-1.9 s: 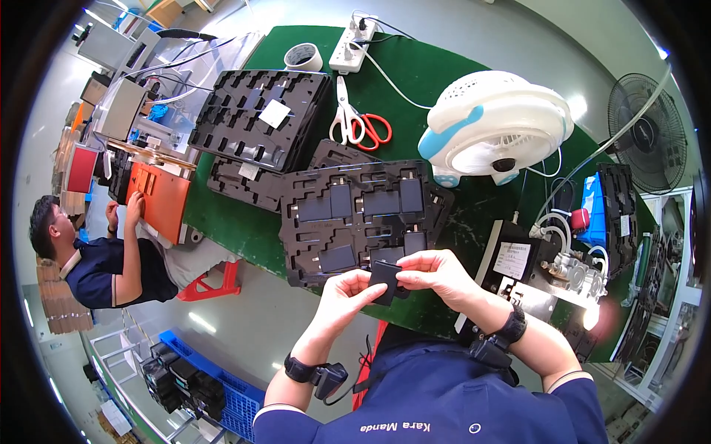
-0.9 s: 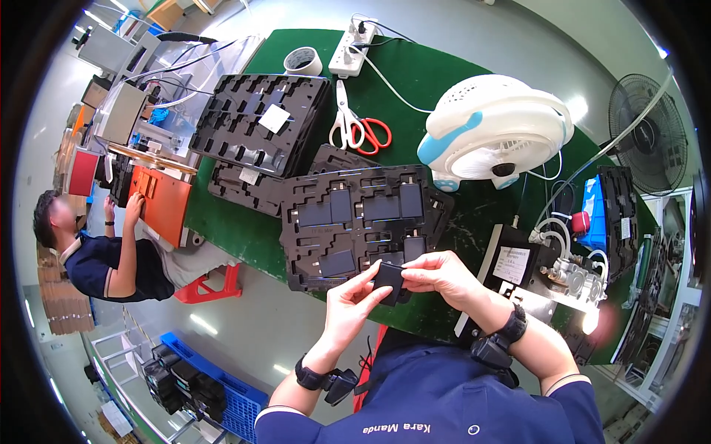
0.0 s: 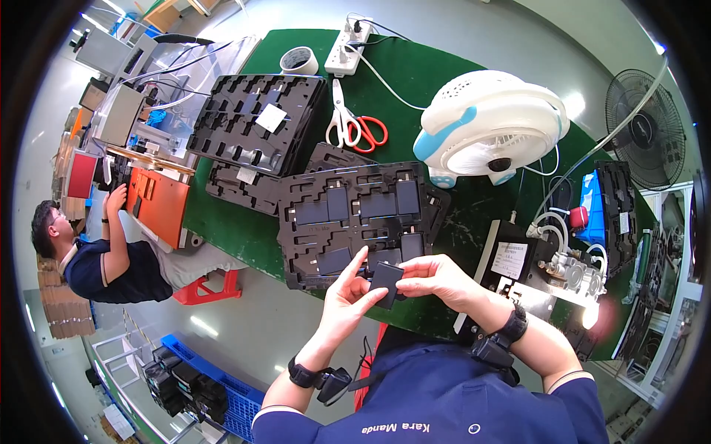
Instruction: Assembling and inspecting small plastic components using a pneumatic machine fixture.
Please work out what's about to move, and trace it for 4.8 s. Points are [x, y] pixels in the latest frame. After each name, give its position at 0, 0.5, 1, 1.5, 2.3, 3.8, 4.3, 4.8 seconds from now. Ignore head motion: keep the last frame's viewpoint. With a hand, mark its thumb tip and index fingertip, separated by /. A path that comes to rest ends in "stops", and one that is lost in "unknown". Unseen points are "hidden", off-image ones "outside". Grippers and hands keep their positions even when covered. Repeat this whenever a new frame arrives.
flat dark battery cell: [384, 284] [387, 277] [394, 268] [390, 270] [345, 253] [337, 253] [334, 255] [332, 256]
left hand: [385, 292]/[371, 250] [339, 271]/[322, 243] [341, 266]/[332, 248] [318, 262]/[317, 255] [341, 259]/[335, 258] [351, 250]/[326, 239] [346, 252]/[321, 249] [345, 256]/[321, 267]
right hand: [402, 280]/[394, 273] [397, 272]/[393, 265] [409, 261]/[406, 258] [404, 265]/[401, 261] [427, 243]/[426, 233] [420, 285]/[403, 264] stops

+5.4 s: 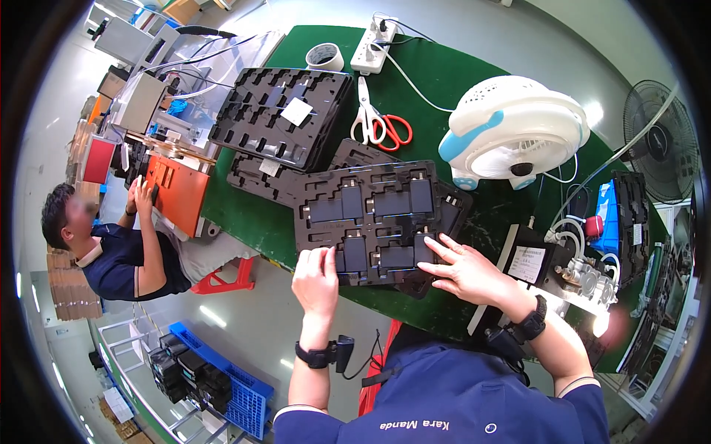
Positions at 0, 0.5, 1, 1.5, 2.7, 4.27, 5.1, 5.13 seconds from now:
left hand: [334, 250]/[328, 254] [304, 278]/[288, 261] [308, 266]/[300, 256] [329, 271]/[328, 249] [380, 230]/[381, 220] [383, 240]/[373, 214] [413, 221]/[417, 208] [404, 220]/[408, 208]
right hand: [435, 287]/[422, 266] [422, 285]/[412, 260] [433, 263]/[422, 244] [428, 263]/[431, 229] [429, 254]/[446, 228] [439, 249]/[440, 245] [440, 268]/[438, 258] [440, 268]/[437, 256]

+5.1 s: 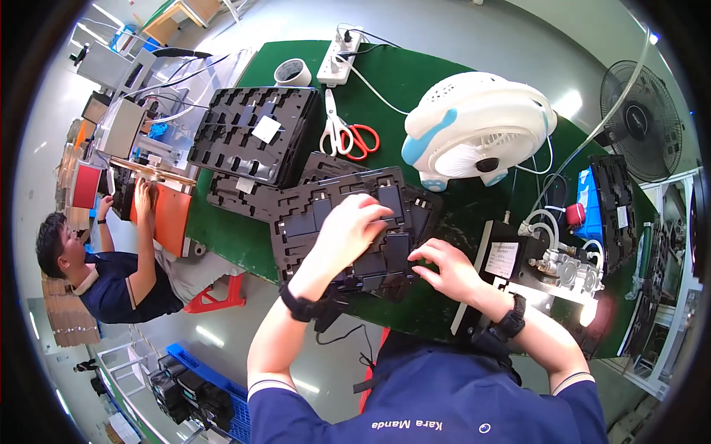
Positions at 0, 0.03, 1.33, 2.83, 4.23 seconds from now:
left hand: [384, 226]/[387, 213] [376, 226]/[379, 215] [360, 272]/[348, 237] [393, 265]/[381, 238] [377, 279]/[374, 261]
right hand: [417, 271]/[414, 261] [416, 271]/[413, 259] [420, 255]/[422, 245] [411, 261]/[421, 253] [408, 256]/[410, 260]

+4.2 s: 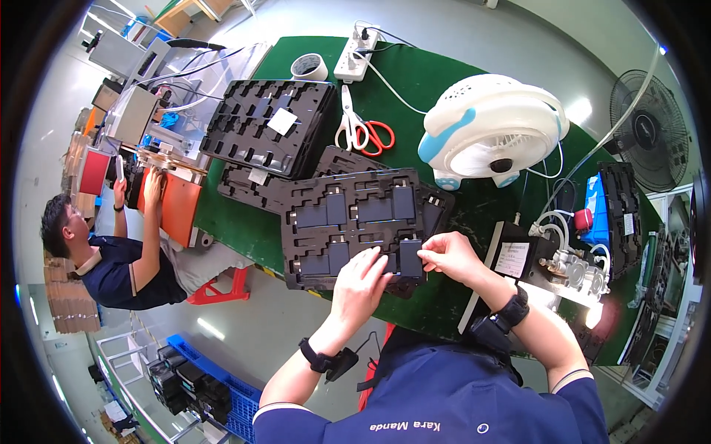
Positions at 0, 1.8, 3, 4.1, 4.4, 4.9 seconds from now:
flat dark battery cell: [410, 259] [407, 257] [598, 356] stops
black molded plastic tray: [353, 229] [353, 229] [353, 227] [397, 270] [544, 288] [620, 328]
left hand: [387, 276]/[385, 257] [402, 300]/[397, 265] [289, 267]/[284, 260] [291, 345]/[271, 296] [409, 375]/[386, 299] [570, 366]/[583, 321]
right hand: [418, 253]/[419, 257] [415, 269]/[409, 242] [425, 261]/[430, 252] [497, 328]/[498, 297] [577, 351]/[588, 311] [613, 374]/[621, 357]

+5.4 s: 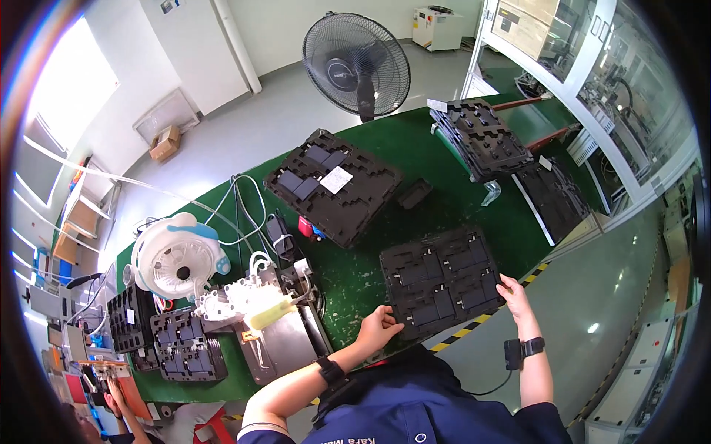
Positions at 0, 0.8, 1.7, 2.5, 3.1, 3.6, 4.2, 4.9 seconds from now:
black molded plastic tray: [441, 282] [436, 276] [392, 286] [394, 295] stops
small black plastic box: [414, 194] [414, 194] [414, 194] [441, 193] [470, 188] hidden hidden hidden
red plastic stool: [361, 440] [361, 440] [361, 440] [361, 440] [361, 440] [361, 440] outside outside
left hand: [403, 325]/[392, 309] [407, 335]/[400, 306] [374, 348]/[360, 325] [355, 369]/[349, 347] [335, 399]/[334, 393] outside/[342, 443] outside outside
right hand: [496, 287]/[497, 274] [488, 276]/[490, 264] [447, 280]/[450, 267] [440, 215]/[450, 215] [476, 224]/[478, 221] unknown

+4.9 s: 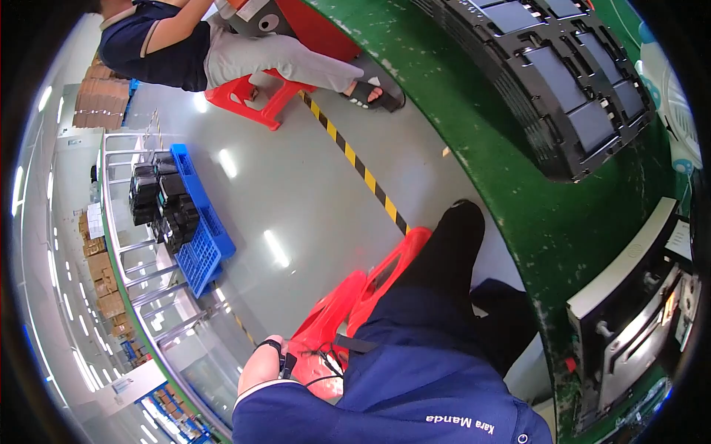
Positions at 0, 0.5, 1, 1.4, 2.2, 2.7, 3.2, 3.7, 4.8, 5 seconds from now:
red plastic stool: [347, 316] [365, 298] [378, 283] [376, 288] [376, 283] [366, 285] hidden hidden hidden hidden
left hand: [286, 361]/[287, 364] [355, 316]/[357, 309] [348, 324]/[345, 313] [346, 315]/[359, 305] [416, 254]/[420, 263] [401, 194]/[402, 205] [414, 158]/[401, 216] [604, 34]/[544, 154] [590, 194]/[560, 198] [586, 205]/[556, 206]
right hand: [505, 372]/[503, 369] [478, 379]/[478, 374] [481, 390]/[481, 386] [486, 386]/[489, 383] [486, 395]/[488, 391] [499, 374]/[502, 370] [528, 399]/[524, 393] [615, 419]/[606, 417] [614, 387]/[607, 389] [591, 364]/[604, 357]

